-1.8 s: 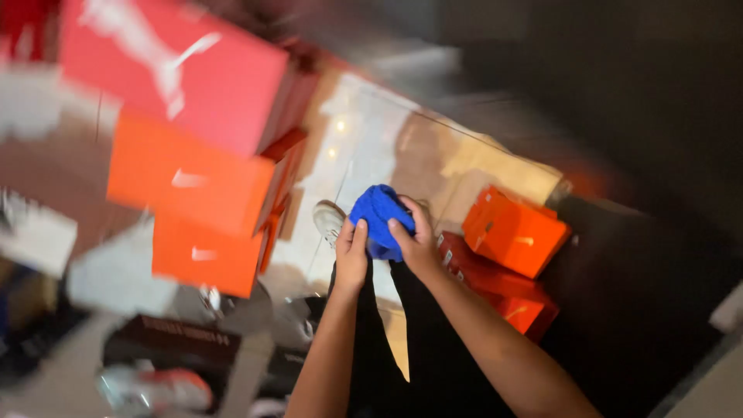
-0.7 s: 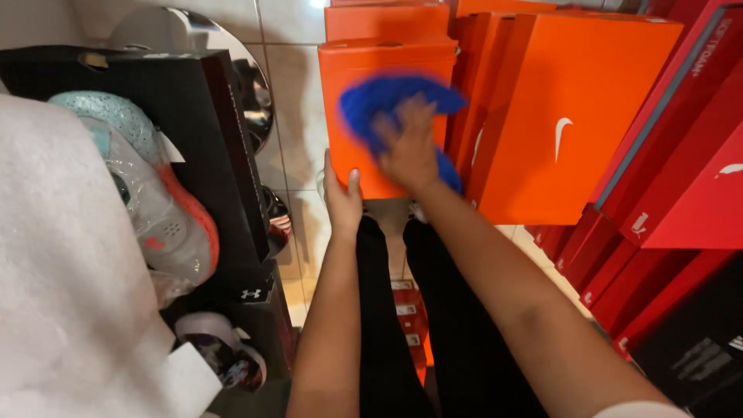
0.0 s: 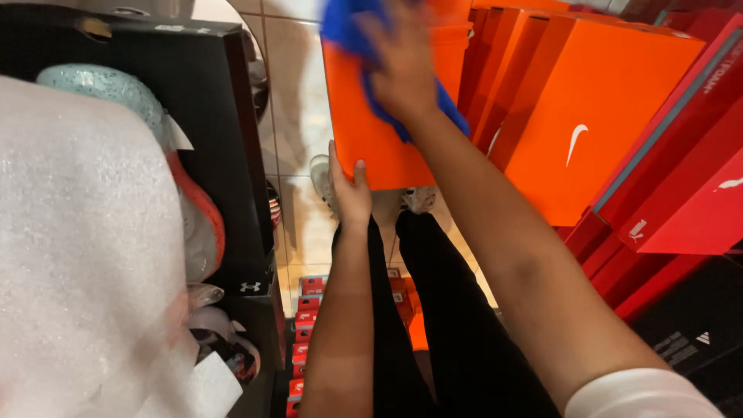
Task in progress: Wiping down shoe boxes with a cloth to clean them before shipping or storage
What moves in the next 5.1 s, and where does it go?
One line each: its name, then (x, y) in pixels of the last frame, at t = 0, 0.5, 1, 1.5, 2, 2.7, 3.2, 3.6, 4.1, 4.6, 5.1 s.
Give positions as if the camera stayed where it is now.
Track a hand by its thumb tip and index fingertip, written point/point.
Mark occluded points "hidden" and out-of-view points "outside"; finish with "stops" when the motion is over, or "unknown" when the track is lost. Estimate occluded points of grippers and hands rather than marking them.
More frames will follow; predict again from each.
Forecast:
blue cloth: (377, 52) (426, 162) (422, 182) (383, 165) (324, 119) (370, 157) (520, 102) (475, 113) (549, 94) (325, 193) (367, 179)
orange Nike shoe box: (392, 93) (396, 110) (404, 117) (406, 115) (405, 115) (431, 124) (461, 112) (469, 119) (473, 106) (449, 117) (425, 106)
left hand: (362, 166)/(334, 146) (363, 162)/(335, 142) (365, 160)/(338, 138) (349, 180)/(323, 161) (332, 104)/(335, 99) (376, 156)/(362, 146) (544, 98)/(528, 86) (476, 118)/(478, 97) (564, 97)/(568, 72) (314, 211)/(301, 207) (387, 129)/(360, 91)
right hand: (375, 61)/(370, 20) (457, 123)/(465, 119) (414, 205)/(415, 190) (372, 198)/(372, 169) (402, 159)/(438, 105) (444, 180)/(478, 121) (548, 181)/(579, 140) (560, 183)/(583, 138) (565, 177)/(581, 133) (430, 160)/(490, 109) (435, 133)/(478, 97)

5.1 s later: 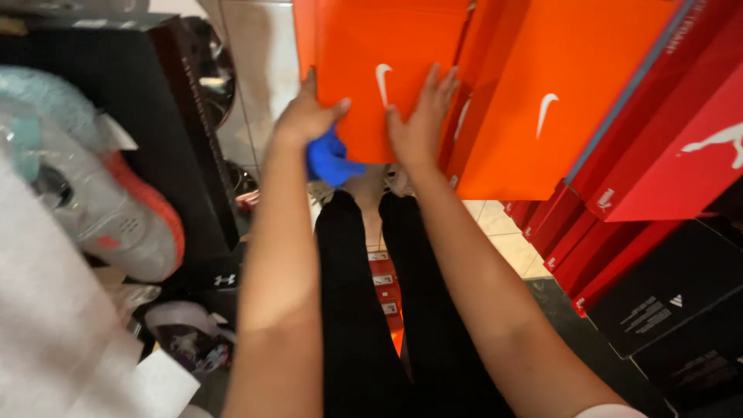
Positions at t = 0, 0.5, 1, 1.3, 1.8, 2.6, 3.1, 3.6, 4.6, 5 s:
blue cloth: (332, 160) (313, 195) (399, 375) outside outside (528, 324) (453, 317) (482, 349) (626, 300) (544, 131)
orange Nike shoe box: (383, 79) (363, 114) (484, 228) (613, 331) (538, 402) (473, 342) (431, 335) (452, 349) hidden hidden
left hand: (346, 106)/(316, 67) (318, 146)/(315, 121) (410, 311)/(409, 276) (563, 396)/(566, 332) outside/(563, 383) (514, 344)/(520, 325) (458, 322)/(462, 314) (495, 343)/(490, 338) (478, 244)/(474, 240) (519, 131)/(491, 109)
right hand: (398, 107)/(437, 65) (404, 111)/(429, 78) (550, 274)/(578, 196) (629, 379)/(650, 322) outside/(519, 381) (458, 351)/(452, 341) (402, 321)/(397, 315) (445, 348)/(435, 355) (639, 309)/(650, 290) (507, 179)/(533, 142)

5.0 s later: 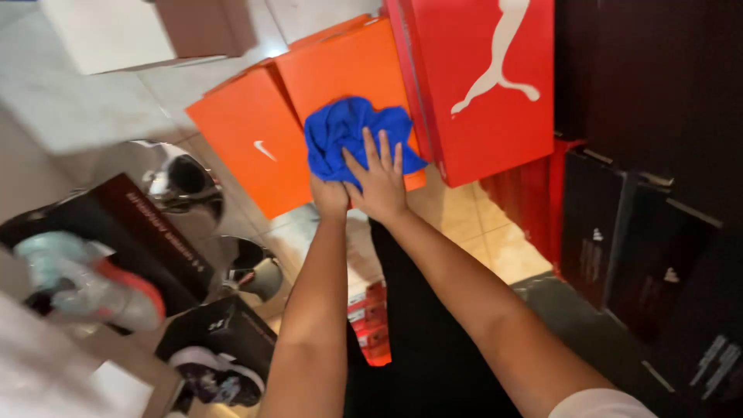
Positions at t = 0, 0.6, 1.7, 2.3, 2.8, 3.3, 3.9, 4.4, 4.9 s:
blue cloth: (354, 137) (319, 43) (331, 152) (350, 197) (391, 141) (337, 61) (406, 179) (382, 207) (400, 252)
orange Nike shoe box: (354, 99) (364, 116) (367, 110) (367, 110) (367, 110) (336, 115) (342, 116) (346, 120) (349, 122)
left hand: (332, 146)/(319, 138) (348, 151)/(311, 143) (314, 148)/(301, 138) (333, 193)/(329, 194) (316, 141)/(294, 131) (307, 132)/(284, 123) (307, 130)/(283, 120) (310, 129)/(285, 116) (320, 143)/(289, 127)
right hand: (349, 182)/(346, 149) (275, 38)/(304, 32) (355, 159)/(363, 122) (358, 164)/(371, 122) (356, 178)/(357, 151) (322, 25)/(342, 15) (410, 177)/(410, 168) (398, 192)/(393, 186) (418, 259)/(409, 241)

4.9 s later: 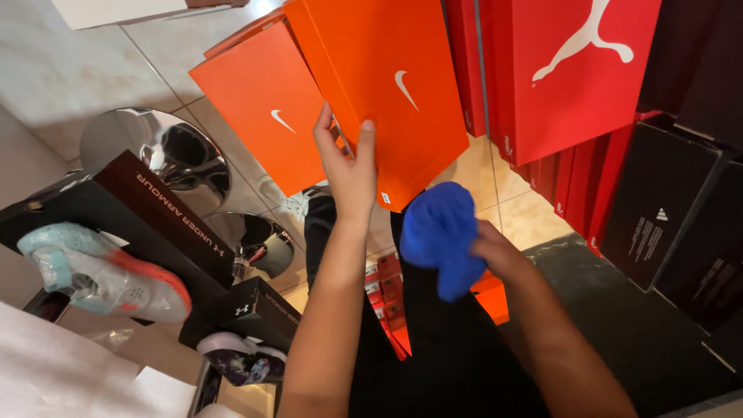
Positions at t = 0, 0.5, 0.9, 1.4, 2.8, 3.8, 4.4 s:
blue cloth: (442, 238) (401, 208) (415, 164) (518, 7) (446, 30) (337, 120) (381, 324)
orange Nike shoe box: (389, 93) (397, 76) (404, 76) (432, 72) (416, 74) (381, 89) (451, 252)
left hand: (371, 122)/(330, 102) (348, 155)/(417, 105) (399, 128)/(394, 96) (497, 18)/outside (452, 63)/(451, 52) (328, 127)/(338, 124) (395, 342)/(372, 291)
right hand: (463, 246)/(451, 226) (450, 216)/(477, 173) (465, 181)/(478, 129) (537, 150)/(568, 63) (482, 172)/(507, 95) (413, 106)/(424, 64) (557, 403)/(586, 294)

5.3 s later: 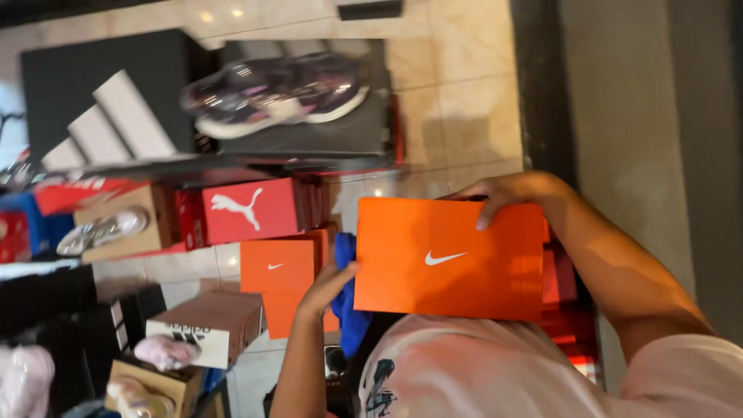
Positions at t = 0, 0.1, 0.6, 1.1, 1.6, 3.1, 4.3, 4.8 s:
blue cloth: (346, 293) (358, 286) (380, 256) (441, 233) (488, 239) (418, 264) (232, 290) (275, 270)
orange Nike shoe box: (448, 258) (468, 255) (473, 214) (502, 206) (533, 222) (520, 211) hidden hidden
left hand: (359, 253)/(347, 243) (391, 255)/(370, 227) (399, 234)/(397, 220) (454, 226)/(449, 211) (500, 228)/(485, 215) (401, 250)/(390, 236) (283, 315)/(285, 313) (296, 283)/(285, 296)
right hand: (483, 233)/(455, 215) (498, 230)/(469, 213) (535, 223)/(569, 199) (517, 237)/(530, 254) (541, 237)/(559, 243) (423, 256)/(414, 233) (236, 287)/(220, 280) (285, 282)/(265, 276)

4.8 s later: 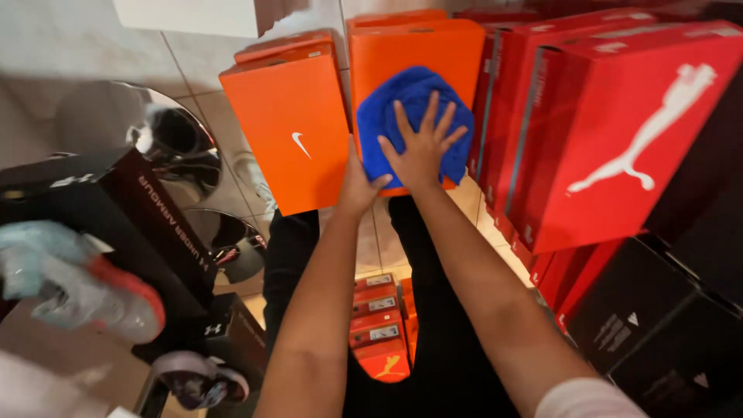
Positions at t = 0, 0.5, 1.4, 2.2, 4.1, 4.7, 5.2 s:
blue cloth: (414, 125) (411, 96) (440, 51) (429, 86) (359, 112) (363, 203) (482, 148)
orange Nike shoe box: (416, 104) (424, 91) (414, 122) (388, 143) (414, 144) (419, 145) (440, 136)
left hand: (390, 178)/(349, 137) (389, 176)/(369, 137) (386, 187)/(358, 151) (366, 158)/(339, 137) (356, 106)/(356, 95) (359, 192)/(356, 183) (491, 135)/(489, 113)
right hand: (382, 139)/(400, 101) (368, 100)/(387, 65) (425, 42)/(447, 7) (457, 66)/(461, 54) (383, 169)/(420, 121) (401, 165)/(441, 125) (476, 200)/(530, 163)

